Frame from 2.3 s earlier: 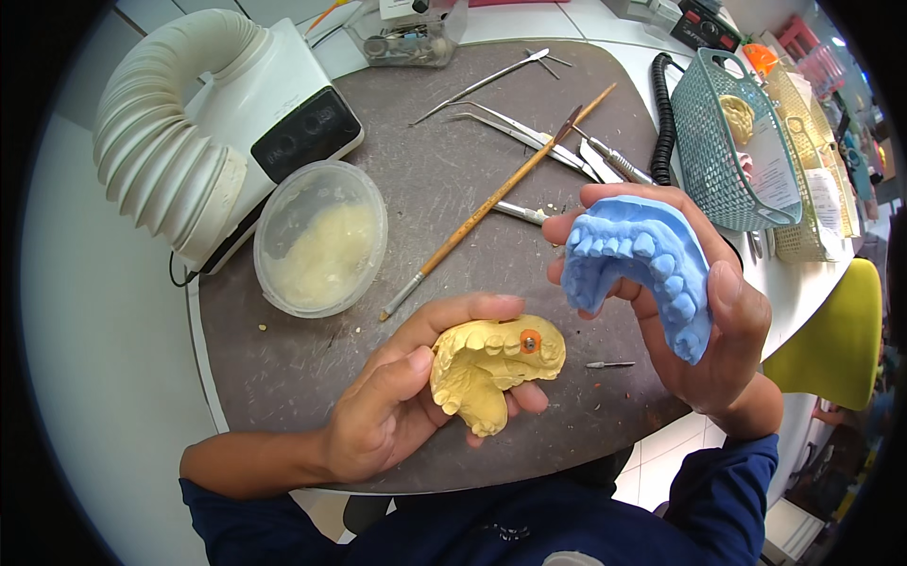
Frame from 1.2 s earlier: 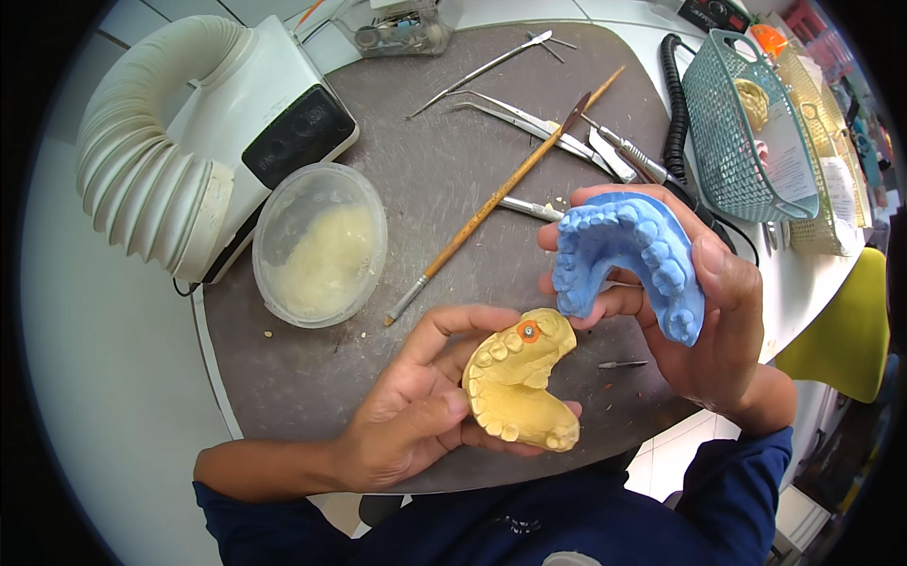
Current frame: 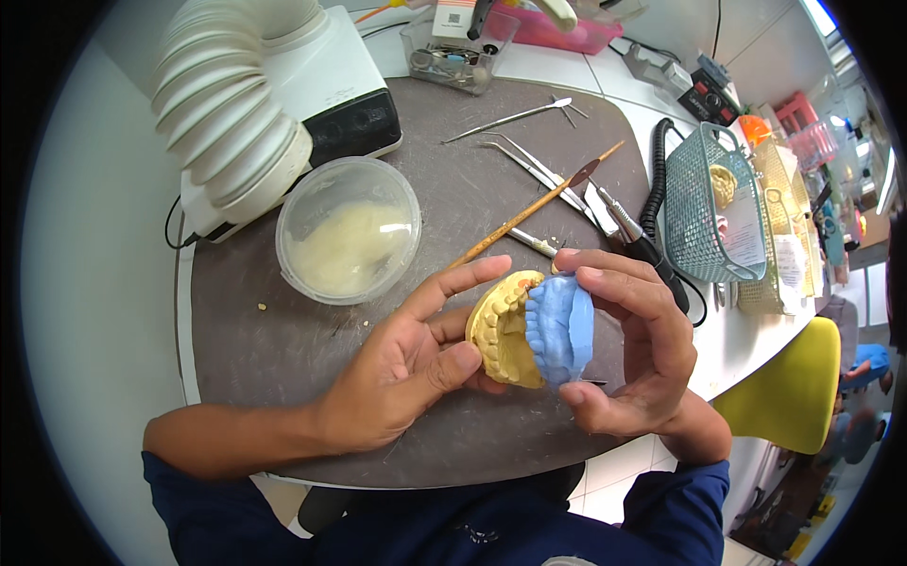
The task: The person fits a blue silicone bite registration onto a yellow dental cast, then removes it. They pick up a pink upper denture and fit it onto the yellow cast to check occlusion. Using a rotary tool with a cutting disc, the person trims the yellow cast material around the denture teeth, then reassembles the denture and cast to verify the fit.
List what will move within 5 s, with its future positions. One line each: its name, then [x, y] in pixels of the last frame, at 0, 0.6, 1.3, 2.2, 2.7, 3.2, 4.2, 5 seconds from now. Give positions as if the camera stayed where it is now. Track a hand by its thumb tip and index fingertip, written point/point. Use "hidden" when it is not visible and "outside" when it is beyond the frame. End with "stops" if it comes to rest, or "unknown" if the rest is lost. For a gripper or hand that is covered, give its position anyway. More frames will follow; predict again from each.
blue dental cast: [560, 328] [540, 322] [532, 329] [539, 331] [497, 341] [492, 332] [584, 243] [503, 339]
yellow full-arch dental cast: [503, 330] [493, 318] [491, 329] [492, 339] [473, 376] [480, 375] [558, 296] [490, 392]
left hand: [483, 350]/[494, 265] [479, 333]/[492, 252] [470, 326]/[495, 260] [497, 411]/[476, 287] [518, 427]/[478, 274] [498, 413]/[487, 296] [483, 388]/[481, 284] [493, 417]/[492, 319]
right hand: [560, 383]/[584, 266] [546, 364]/[567, 277] [537, 378]/[552, 284] [540, 383]/[560, 321] [504, 394]/[521, 317] [521, 378]/[530, 309] [574, 303]/[638, 219] [532, 365]/[527, 311]

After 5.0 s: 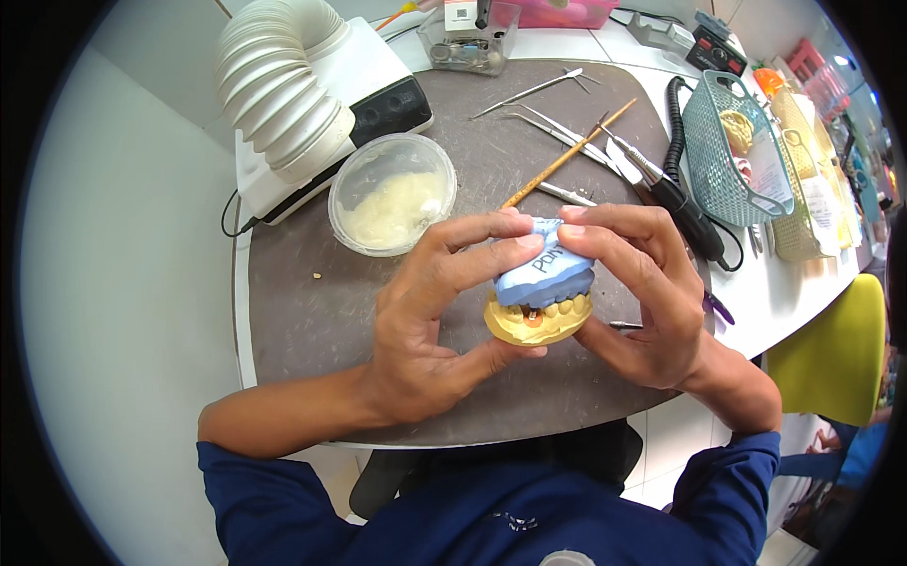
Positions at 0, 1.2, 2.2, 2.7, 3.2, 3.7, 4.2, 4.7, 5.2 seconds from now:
blue dental cast: [544, 269] [499, 256] [870, 189] [861, 153] [841, 170] [807, 189] [805, 181] stops
yellow full-arch dental cast: [537, 321] [493, 294] [861, 201] [853, 167] [837, 188] [801, 202] [798, 190] stops
left hand: [543, 352]/[531, 244] [505, 339]/[462, 211] [511, 413]/[495, 378] [525, 425]/[460, 372] [519, 398]/[460, 353] [514, 397]/[466, 357] [527, 404]/[485, 360] [532, 411]/[492, 361] [528, 424]/[493, 367]
right hand: [578, 303]/[559, 230] [554, 318]/[557, 228] [854, 221]/[881, 195] [850, 192]/[870, 155] [843, 212]/[852, 167] [813, 214]/[819, 187] [791, 268]/[799, 245] [802, 228]/[809, 209] [816, 216]/[812, 203]

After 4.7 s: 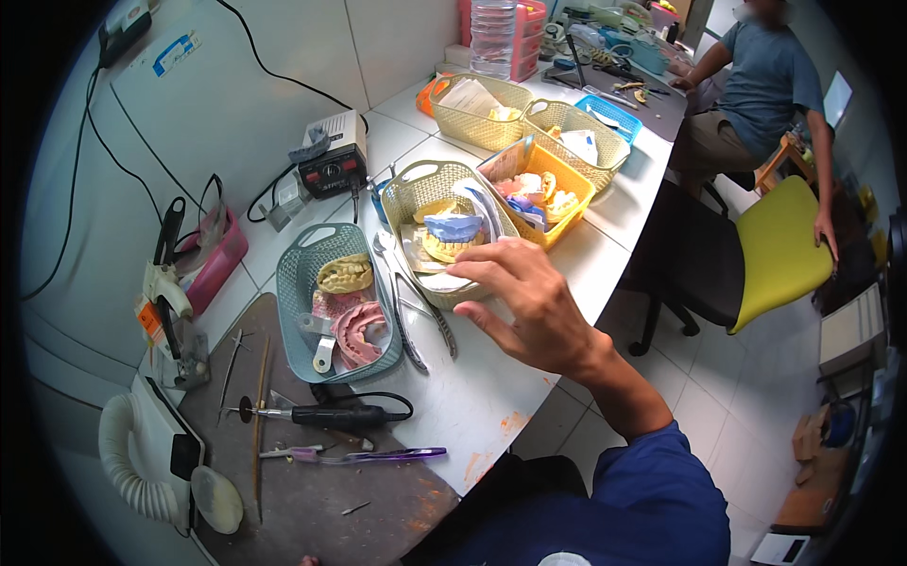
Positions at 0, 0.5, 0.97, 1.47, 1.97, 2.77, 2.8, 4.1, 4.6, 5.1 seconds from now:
pink dental cast with handwriting: [526, 187] [526, 187] [524, 189] [532, 179] [542, 159] [247, 563] [247, 559] [255, 550] [228, 548] [227, 550]
yellow partial dental cast: hidden hidden [546, 185] [552, 168] [559, 150] [289, 521] [283, 520] [270, 516] [283, 526] [284, 525]
left hand: outside/[306, 560] outside/[309, 563] outside/[312, 565] outside outside/[321, 561] [305, 534]/[293, 491] [296, 529]/[290, 488] [274, 533]/[253, 488] [287, 543]/[272, 497] [284, 540]/[276, 498]
right hand: [478, 290]/[468, 267] [553, 189]/[541, 179] [543, 204]/[517, 173] [533, 192]/[538, 187] [548, 167]/[540, 154] [295, 529]/[277, 500] [290, 532]/[274, 505] [338, 498]/[275, 487] [312, 527]/[262, 473] [312, 539]/[261, 485]

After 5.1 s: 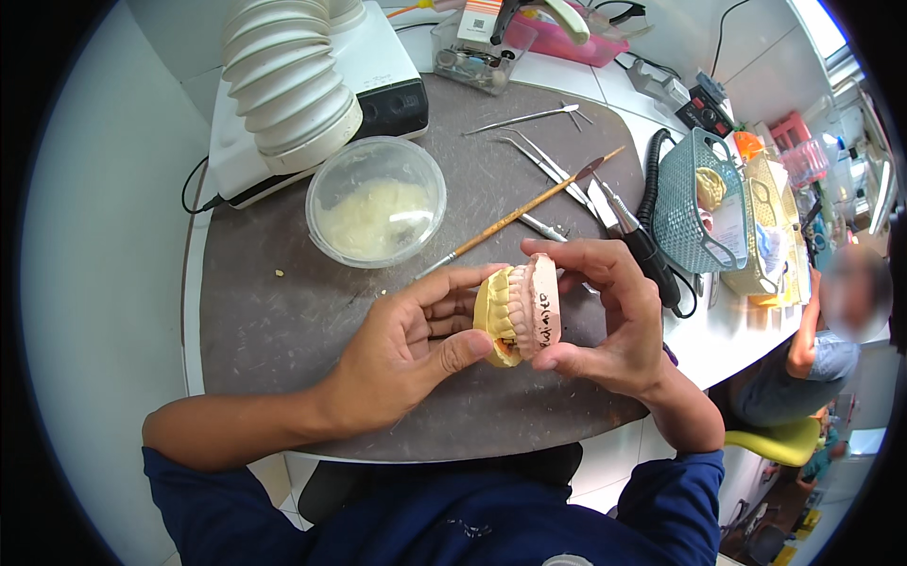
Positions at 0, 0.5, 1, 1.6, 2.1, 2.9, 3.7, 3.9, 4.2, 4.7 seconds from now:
pink dental cast with handwriting: [536, 306] [532, 304] [541, 307] [545, 317] [527, 314] [513, 300] [518, 333] [529, 323] [573, 271] [551, 276]
yellow partial dental cast: [496, 317] [495, 324] [495, 319] [500, 331] [488, 328] [488, 331] [513, 370] [528, 363] [583, 303] [577, 302]
left hand: [498, 341]/[501, 274] [495, 340]/[491, 272] [497, 368]/[500, 262] [493, 378]/[512, 276] [489, 351]/[493, 270] [487, 330]/[471, 231] [485, 383]/[522, 291] [491, 374]/[529, 290] [540, 327]/[586, 244] [540, 336]/[537, 267]
right hand: [532, 363]/[550, 248] [537, 364]/[540, 259] [528, 378]/[571, 274] [531, 384]/[567, 297] [529, 370]/[547, 269] [510, 373]/[526, 262] [514, 383]/[523, 303] [527, 379]/[543, 286] [567, 347]/[561, 260] [563, 346]/[559, 267]

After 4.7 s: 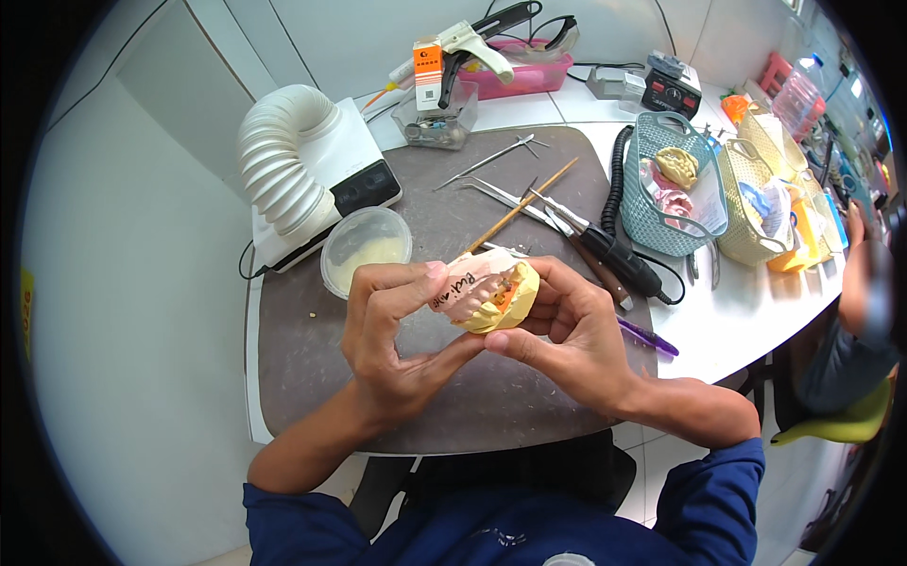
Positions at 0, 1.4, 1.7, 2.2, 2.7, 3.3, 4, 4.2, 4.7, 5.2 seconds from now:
left hand: [488, 335]/[442, 276] [469, 333]/[439, 273] [468, 334]/[441, 278] [480, 342]/[452, 265] [496, 340]/[462, 252] [492, 338]/[472, 278] [480, 329]/[461, 266] [480, 332]/[454, 270] [489, 338]/[456, 270] [485, 335]/[444, 264]
right hand: [493, 338]/[490, 277] [504, 328]/[496, 258] [505, 324]/[500, 255] [497, 334]/[508, 266] [507, 318]/[508, 253] [517, 320]/[497, 247] [505, 326]/[508, 251] [503, 333]/[511, 257] [497, 338]/[516, 267] [496, 340]/[512, 284]

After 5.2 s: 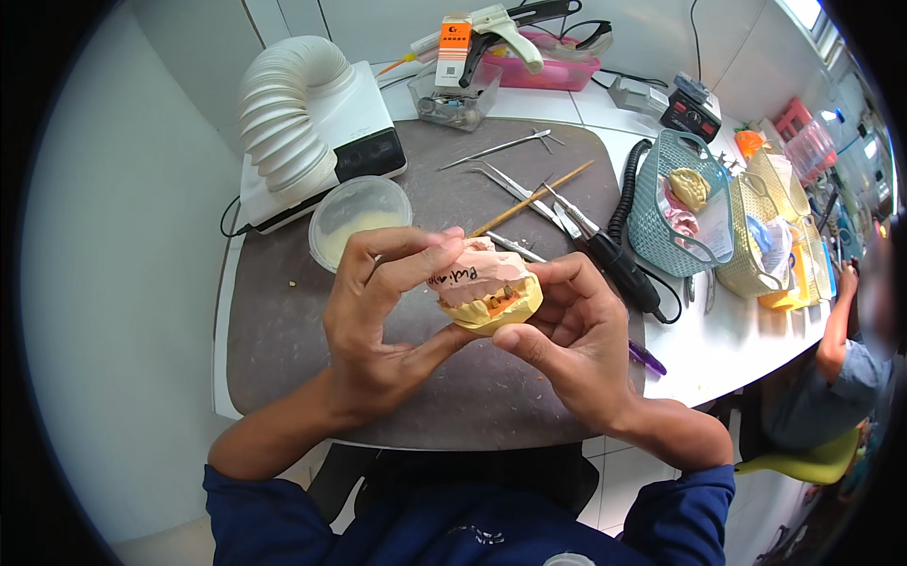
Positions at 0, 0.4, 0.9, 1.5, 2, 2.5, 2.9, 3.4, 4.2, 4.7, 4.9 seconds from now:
pink dental cast with handwriting: [479, 270] [479, 274] [479, 279] [469, 274] [458, 271] [447, 276] stops
yellow partial dental cast: [497, 307] [498, 309] [500, 314] [509, 302] [536, 262] [463, 296] [458, 319] [455, 332] [452, 334] [453, 335] hidden
black rotary tool with cutting disc: [618, 269] [618, 269] [618, 269] [618, 269] [613, 255] [608, 240] [627, 250] [587, 328] [582, 335] stops
left hand: [483, 329]/[455, 247] [482, 332]/[457, 250] [486, 342]/[457, 250] [468, 328]/[439, 255] [458, 311]/[459, 268] [462, 320]/[452, 270] [457, 352]/[472, 281] [457, 378]/[477, 293] [460, 390]/[476, 297] [461, 391]/[479, 300] unknown
right hand: [497, 336]/[520, 279] [498, 338]/[524, 282] [498, 350]/[526, 286] [503, 340]/[519, 265] [541, 293]/[563, 230] [583, 236]/[596, 205] [600, 241]/[611, 230] [500, 359]/[566, 323] [503, 356]/[571, 330] stops

